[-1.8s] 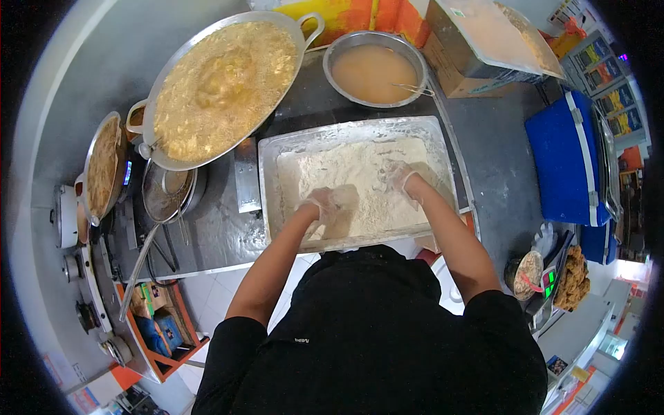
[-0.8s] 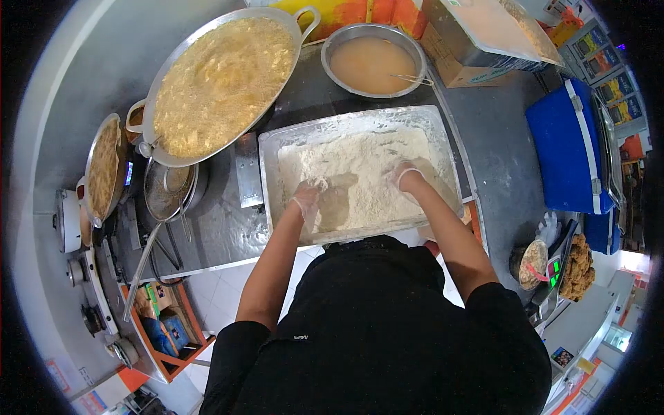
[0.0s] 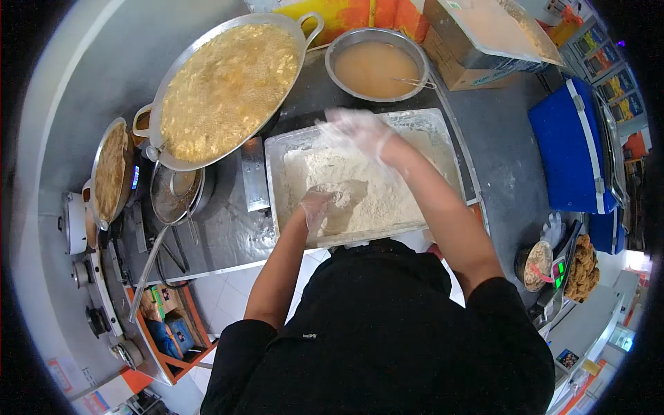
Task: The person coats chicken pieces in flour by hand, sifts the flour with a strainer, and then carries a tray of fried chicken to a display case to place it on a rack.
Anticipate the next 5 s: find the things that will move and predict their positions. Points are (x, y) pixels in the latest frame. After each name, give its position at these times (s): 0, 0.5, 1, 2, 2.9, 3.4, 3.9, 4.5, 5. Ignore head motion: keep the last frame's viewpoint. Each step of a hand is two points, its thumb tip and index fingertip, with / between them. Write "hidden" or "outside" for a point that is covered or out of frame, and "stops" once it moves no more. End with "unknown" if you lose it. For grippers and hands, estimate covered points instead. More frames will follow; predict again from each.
left hand: (337, 194)/(336, 194) (335, 200)/(332, 193) (362, 230)/(363, 211) (350, 216)/(356, 194) (357, 198)/(355, 185) (332, 195)/(336, 190) (330, 185)/(328, 177) (363, 203)/(360, 186) (375, 193)/(367, 181)
right hand: (340, 137)/(332, 124) (344, 180)/(344, 178) (371, 171)/(361, 153) (367, 209)/(362, 198) (402, 176)/(401, 168) (398, 193)/(392, 190) (391, 171)/(391, 160) (374, 201)/(376, 192) (400, 164)/(392, 157)

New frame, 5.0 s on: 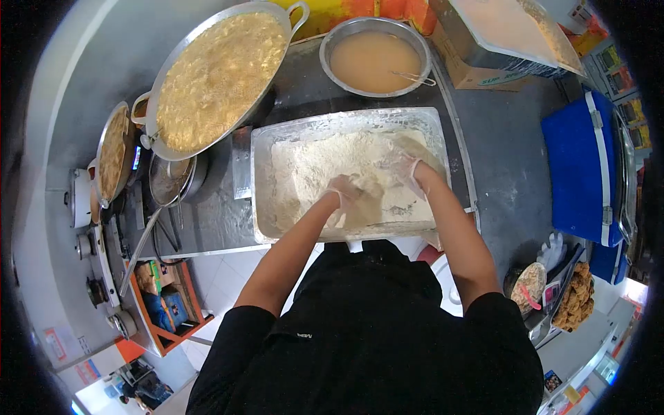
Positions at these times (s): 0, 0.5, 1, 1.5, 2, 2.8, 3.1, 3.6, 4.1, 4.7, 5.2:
round metal mesh flour sieve: hidden hidden hidden hidden hidden hidden hidden hidden (234, 333) (199, 386) (205, 389)
left hand: (360, 191)/(354, 178) (345, 161)/(346, 148) (329, 160)/(344, 148) (213, 242)/(230, 227) (223, 310)/(227, 302) (271, 321)/(275, 316) (273, 334)/(276, 331) (276, 344)/(282, 342) (239, 349)/(250, 345) (208, 386)/(207, 384) (209, 389)/(209, 387)
right hand: (385, 165)/(379, 156) (344, 149)/(333, 145) (331, 151)/(326, 144) (372, 158)/(366, 158) (356, 264)/(347, 265) (359, 171)/(366, 166) (349, 161)/(356, 154) (351, 174)/(355, 168) (257, 342)/(262, 343) (160, 334)/(163, 332) (107, 340)/(105, 339)

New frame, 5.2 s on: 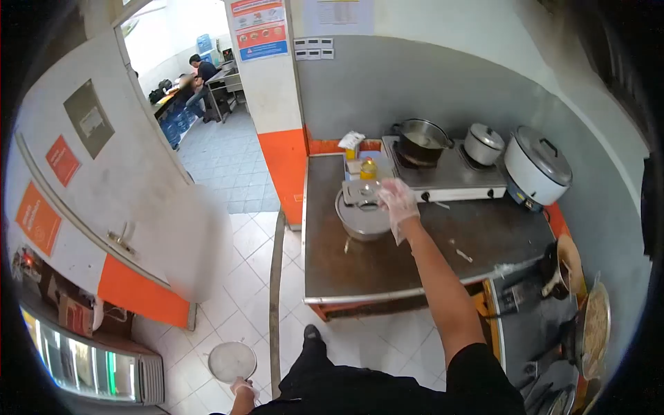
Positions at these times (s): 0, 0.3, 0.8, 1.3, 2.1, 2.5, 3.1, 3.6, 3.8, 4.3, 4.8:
round metal mesh flour sieve: (232, 362) (233, 288) (238, 247) (238, 240) (240, 245) (258, 290) (362, 352) (434, 376) (440, 385) outside outside
left hand: (240, 377)/(242, 376) (234, 303)/(236, 305) (234, 260)/(234, 263) (234, 253)/(233, 256) (235, 259)/(234, 263) (279, 288)/(275, 293) (344, 358)/(338, 362) (411, 385)/(409, 394) (418, 400)/(413, 411) outside outside
right hand: (384, 192)/(384, 183) (316, 90)/(321, 80) (311, 59)/(312, 45) (309, 58)/(310, 46) (321, 149)/(325, 141) (411, 367)/(409, 361) outside (524, 367)/(523, 367) (526, 366)/(526, 365) (535, 380)/(531, 376) unknown

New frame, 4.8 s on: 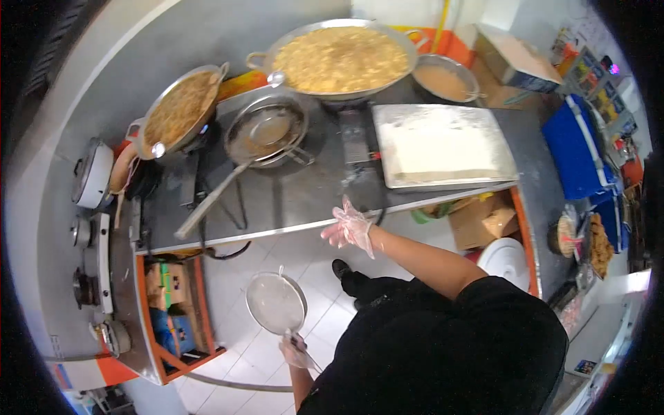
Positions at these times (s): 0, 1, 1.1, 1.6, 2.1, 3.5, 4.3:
round metal mesh flour sieve: (276, 303) (413, 118) (411, 120) (408, 127) (411, 127) (422, 133) (421, 125)
left hand: (287, 332)/(294, 338) (430, 155)/(429, 159) (429, 154)/(430, 159) (429, 161)/(431, 165) (428, 160)/(424, 161) stops
right hand: (335, 208)/(334, 209) (458, 149)/(463, 136) (449, 144)/(451, 132) (409, 192)/(402, 190) (431, 158)/(424, 156) (410, 165)/(406, 151) (412, 180)/(401, 170)

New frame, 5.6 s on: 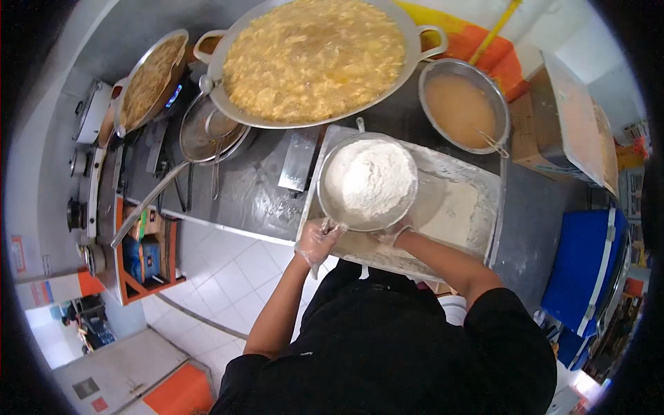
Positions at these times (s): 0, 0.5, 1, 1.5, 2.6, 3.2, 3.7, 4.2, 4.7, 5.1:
round metal mesh flour sieve: (367, 182) (371, 185) (371, 194) (403, 215) (433, 201) (430, 198) (435, 191) (417, 207) (425, 210) (425, 211)
left hand: (344, 228)/(337, 236) (343, 230)/(341, 233) (348, 235)/(343, 236) (378, 244)/(372, 251) (243, 267)/(252, 271) (214, 301)/(218, 298) (216, 287)/(217, 278) (259, 266)/(264, 246) (388, 207)/(388, 181) (389, 209)/(386, 180)
right hand: (362, 224)/(355, 211) (334, 218)/(325, 211) (446, 211)/(431, 210) (457, 219)/(465, 209) (423, 247)/(425, 243) (419, 232)/(416, 229) (419, 228)/(418, 226) (409, 253)/(411, 248) (421, 248)/(429, 240) (418, 257)/(424, 251)

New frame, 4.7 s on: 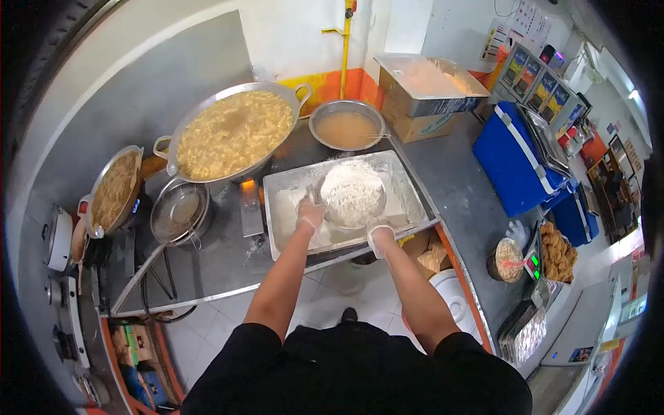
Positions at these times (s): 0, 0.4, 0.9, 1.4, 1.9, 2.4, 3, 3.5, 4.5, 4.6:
round metal mesh flour sieve: (352, 195) (350, 193) (345, 187) (341, 194) (343, 196) (342, 191) (347, 191) (330, 195) (363, 192) (359, 191)
left hand: (324, 201)/(315, 188) (324, 199)/(313, 184) (317, 190)/(310, 175) (314, 198)/(307, 186) (313, 202)/(302, 193) (314, 197)/(304, 187) (317, 198)/(311, 185) (351, 204)/(344, 183) (362, 205)/(356, 190) (363, 204)/(356, 186)
right hand: (369, 227)/(373, 221) (369, 231)/(373, 227) (370, 211)/(373, 212) (364, 222)/(370, 221) (366, 225)/(369, 222) (369, 214)/(375, 212) (370, 229)/(372, 229) (349, 226)/(352, 221) (376, 222)/(376, 220) (377, 219)/(376, 220)

